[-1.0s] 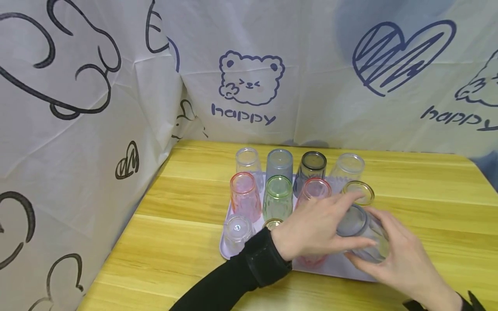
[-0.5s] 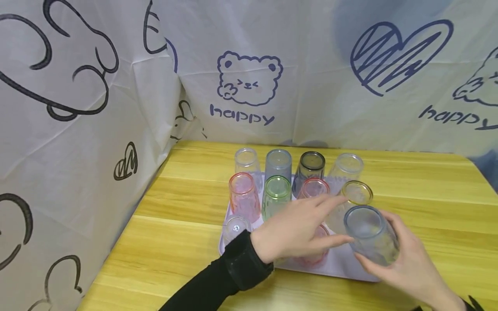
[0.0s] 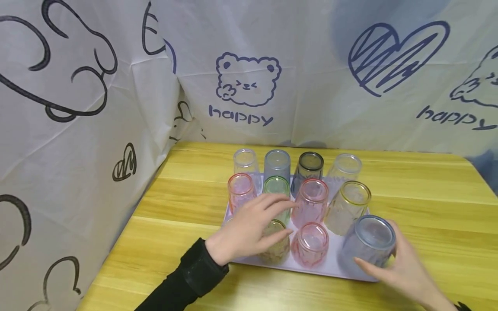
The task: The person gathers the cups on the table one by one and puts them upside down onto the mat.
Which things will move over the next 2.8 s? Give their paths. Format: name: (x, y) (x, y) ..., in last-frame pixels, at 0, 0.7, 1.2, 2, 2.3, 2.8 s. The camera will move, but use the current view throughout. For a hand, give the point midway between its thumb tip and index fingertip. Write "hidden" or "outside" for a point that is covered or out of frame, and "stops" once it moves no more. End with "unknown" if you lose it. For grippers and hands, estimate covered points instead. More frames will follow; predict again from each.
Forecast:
blue glass cup: (366, 246) (357, 247) stops
left hand: (290, 215) (260, 223) (259, 225) (237, 227) stops
right hand: (354, 237) (345, 239) (344, 242) (350, 247) stops

